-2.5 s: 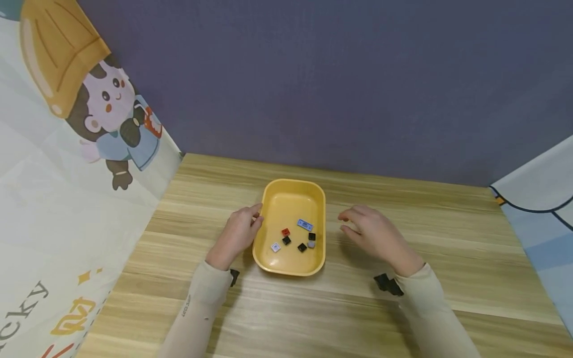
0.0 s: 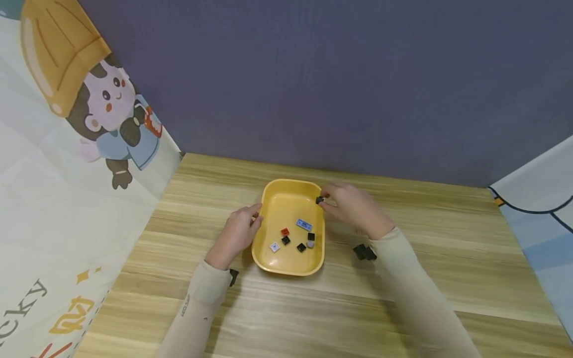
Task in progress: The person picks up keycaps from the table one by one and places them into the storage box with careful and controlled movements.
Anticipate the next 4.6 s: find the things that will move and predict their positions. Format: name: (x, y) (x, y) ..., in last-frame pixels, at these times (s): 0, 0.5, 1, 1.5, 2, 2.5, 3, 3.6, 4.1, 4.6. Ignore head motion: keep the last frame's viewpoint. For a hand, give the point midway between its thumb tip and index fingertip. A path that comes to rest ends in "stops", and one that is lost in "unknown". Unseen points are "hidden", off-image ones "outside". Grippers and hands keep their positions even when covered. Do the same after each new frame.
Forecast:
black keycap: (320, 200) (296, 198) (296, 216) stops
small white keycap: (372, 218) (372, 218) (372, 218) (372, 218) (372, 218) (372, 218) (373, 216) (369, 211) (338, 198) (312, 193)
right hand: (323, 201) (300, 197) (312, 199) (355, 206) (376, 217) (377, 222) (378, 220) (374, 215) (343, 200) (316, 196)

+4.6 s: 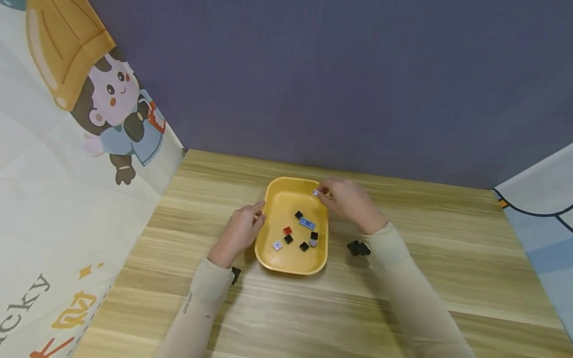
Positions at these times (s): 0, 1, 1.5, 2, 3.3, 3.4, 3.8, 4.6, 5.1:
small white keycap: (316, 192) (315, 208) stops
long white and red patterned keycap: (367, 231) (367, 231) (367, 231) (368, 231) (367, 229) (367, 227) (361, 217) (308, 202) (294, 226)
right hand: (319, 195) (352, 206) (374, 222) (377, 231) (376, 230) (375, 228) (367, 220) (315, 204) (305, 206)

